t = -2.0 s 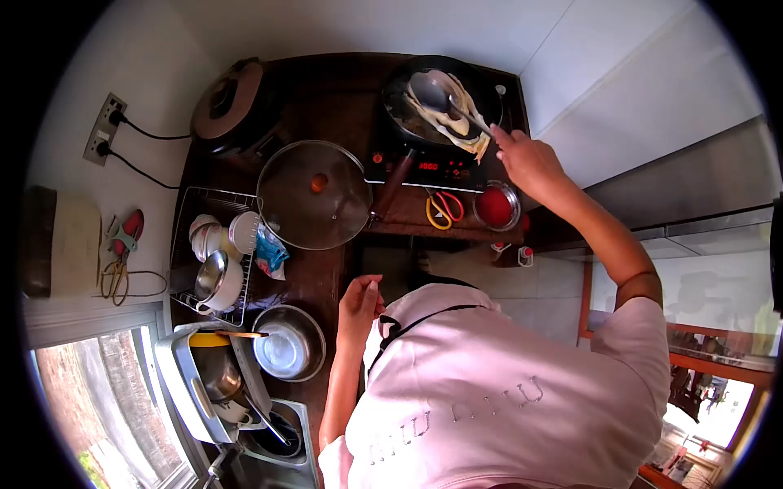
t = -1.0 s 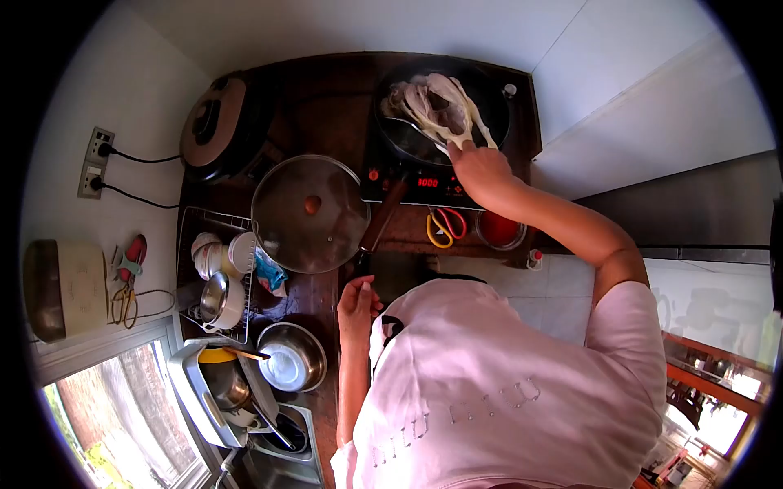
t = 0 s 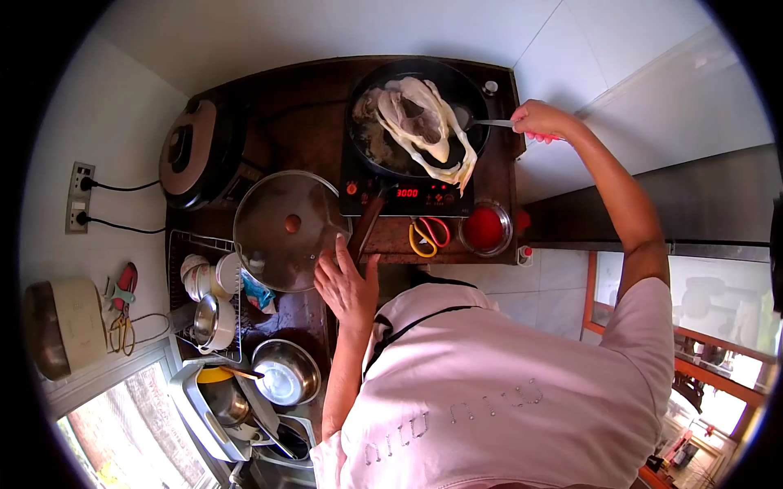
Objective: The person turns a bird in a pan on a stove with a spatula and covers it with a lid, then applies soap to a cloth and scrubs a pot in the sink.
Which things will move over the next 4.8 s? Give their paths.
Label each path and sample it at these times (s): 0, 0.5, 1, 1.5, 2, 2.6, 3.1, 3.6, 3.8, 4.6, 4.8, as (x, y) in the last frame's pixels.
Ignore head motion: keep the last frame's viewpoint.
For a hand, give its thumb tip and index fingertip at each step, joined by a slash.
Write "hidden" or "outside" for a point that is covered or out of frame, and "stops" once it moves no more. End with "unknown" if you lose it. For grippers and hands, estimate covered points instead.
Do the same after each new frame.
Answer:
metal spatula with red handle: (493, 122) (467, 124) (473, 141) (492, 122) (460, 149) (379, 200) (364, 227) stops
left hand: (368, 252)/(340, 235) (376, 248)/(353, 233) (378, 250)/(356, 235) (375, 253)/(351, 236) (391, 242)/(393, 235) (393, 226)/(400, 214) (378, 248)/(384, 237) stops
right hand: (518, 127)/(521, 131) (484, 130)/(493, 136) (492, 147)/(502, 154) (531, 148)/(531, 144) (488, 177)/(484, 178) (434, 217)/(441, 198) (428, 189)/(431, 177) (446, 136)/(447, 134) (444, 137)/(445, 135) (465, 138)/(468, 136) (462, 154)/(463, 152)

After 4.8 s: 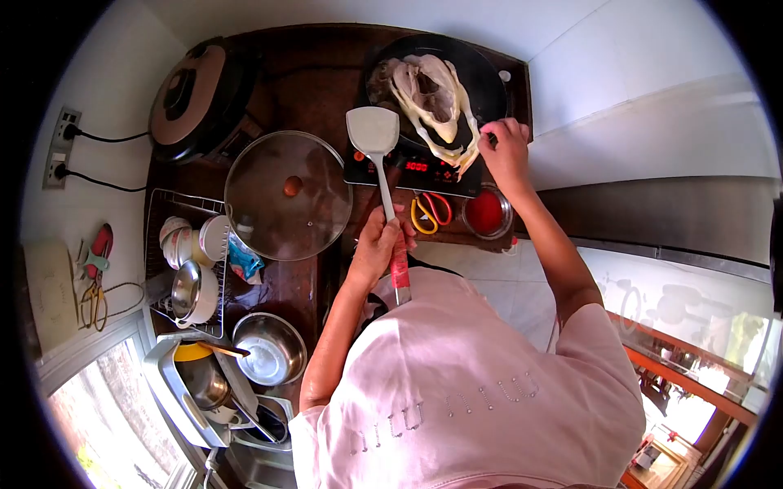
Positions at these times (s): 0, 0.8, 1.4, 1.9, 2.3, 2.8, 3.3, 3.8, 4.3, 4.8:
whole raw bird: (428, 97) (428, 97) (428, 97) (428, 97) (428, 97) (428, 97) (428, 97) (449, 97) (447, 101) (428, 97)
metal spatula with red handle: (385, 191) (385, 195) (387, 197) (387, 197) (390, 195) (448, 174) (513, 153) (512, 152) (514, 148) (511, 123)
left hand: (397, 221)/(404, 209) (397, 227)/(403, 216) (398, 227)/(405, 216) (397, 228)/(404, 217) (398, 226)/(406, 215) (456, 215)/(464, 200) (457, 145)/(461, 140) (464, 108)/(461, 109) (465, 103)/(467, 100) (411, 172)/(411, 164)
right hand: (486, 134)/(489, 132) (464, 115)/(465, 114) (468, 117)/(470, 115) (462, 114)/(463, 112) (493, 150)/(496, 146) (441, 238)/(443, 223) (511, 194)/(519, 185) (518, 191)/(523, 188) (518, 186)/(523, 177) (521, 137)/(524, 129)

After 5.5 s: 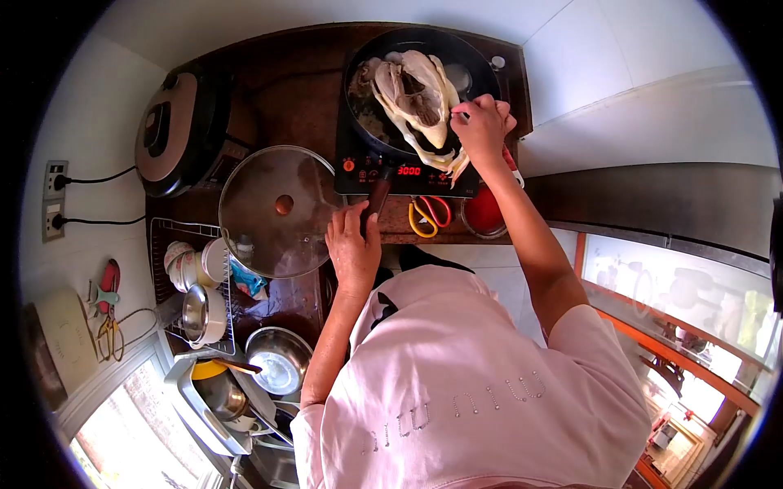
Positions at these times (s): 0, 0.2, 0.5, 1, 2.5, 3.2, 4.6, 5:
whole raw bird: (415, 98) (415, 98) (415, 98) (415, 98) (420, 88) (447, 93) (428, 91) (422, 92)
metal spatula with red handle: (507, 159) (507, 159) (507, 159) (507, 159) (495, 119) (505, 128) (515, 139) (501, 149)
left hand: (372, 219)/(365, 205) (373, 219)/(366, 205) (372, 220)/(367, 206) (374, 220)/(367, 205) (432, 131)/(417, 126) (442, 150)/(446, 146) (380, 135)/(382, 134) (386, 157)/(384, 141)
right hand: (458, 118)/(457, 114) (453, 116)/(454, 114) (454, 114)/(457, 114) (472, 192)/(476, 190) (515, 155)/(526, 139) (527, 165)/(537, 149) (576, 164)/(569, 140) (570, 186)/(552, 152)

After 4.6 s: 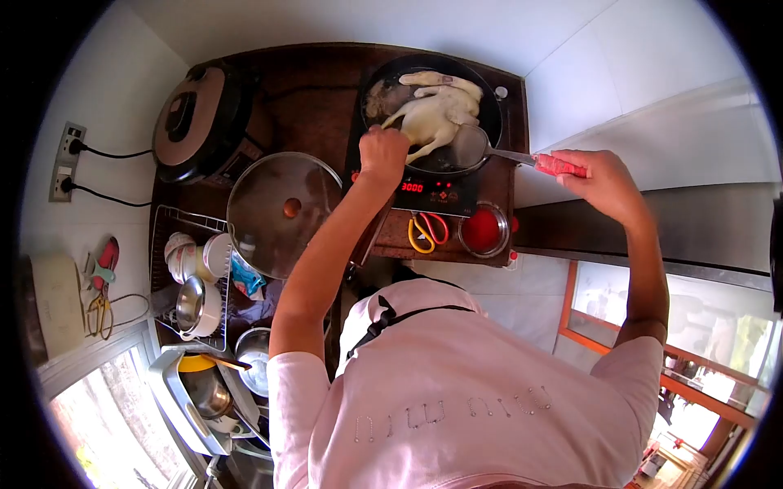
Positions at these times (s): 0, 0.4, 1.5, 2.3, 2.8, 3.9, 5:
metal spatula with red handle: (513, 156) (501, 161) (452, 170) (460, 152) (448, 178) (453, 174) (447, 168)
left hand: (390, 149)/(392, 148) (396, 167)/(395, 152) (389, 215)/(371, 198) (391, 215)/(374, 200) stops
right hand: (566, 179)/(560, 158) (560, 194)/(544, 165) (497, 199)/(496, 177) (497, 190)/(491, 176) (493, 204)/(480, 193) (490, 204)/(481, 186) (487, 203)/(481, 184)

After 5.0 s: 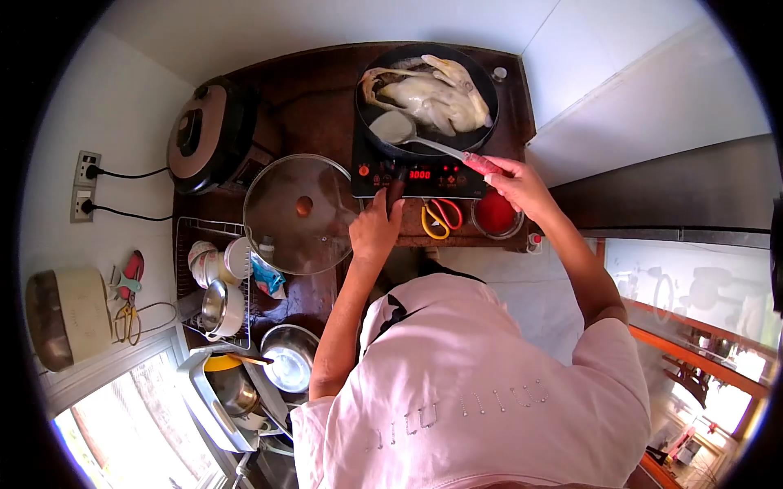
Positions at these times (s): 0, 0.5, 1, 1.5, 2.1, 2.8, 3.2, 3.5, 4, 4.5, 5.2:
metal spatula with red handle: (443, 148) (450, 150) (445, 139) (441, 114) (409, 84) (458, 145) (441, 138) (432, 116) (455, 156) (435, 111) (449, 152)
right hand: (488, 178)/(481, 162) (501, 177)/(489, 166) (493, 174)/(486, 158) (476, 154)/(479, 127) (438, 100)/(436, 91) (513, 166)/(500, 139) (493, 168)/(486, 145) (477, 151)/(476, 123) (500, 180)/(489, 160) (478, 141)/(475, 121) (495, 175)/(483, 157)

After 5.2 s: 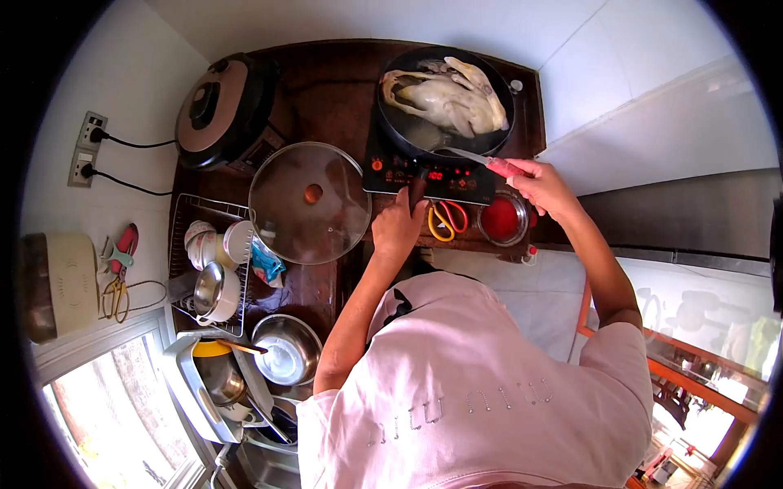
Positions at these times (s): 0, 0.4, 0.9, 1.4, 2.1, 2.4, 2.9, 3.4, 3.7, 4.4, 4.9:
metal spatula with red handle: (470, 155) (456, 118) (470, 158) (458, 122) (455, 146) (470, 155) (464, 152) (481, 160) (480, 148) (461, 111) (472, 156)
right hand: (512, 182)/(501, 164) (494, 153)/(494, 133) (509, 182)/(498, 168) (500, 157)/(495, 137) (496, 172)/(488, 157) (514, 183)/(507, 160) (508, 182)/(500, 162) (527, 187)/(520, 167) (529, 181)/(523, 155) (490, 147)/(494, 123) (516, 193)/(512, 167)

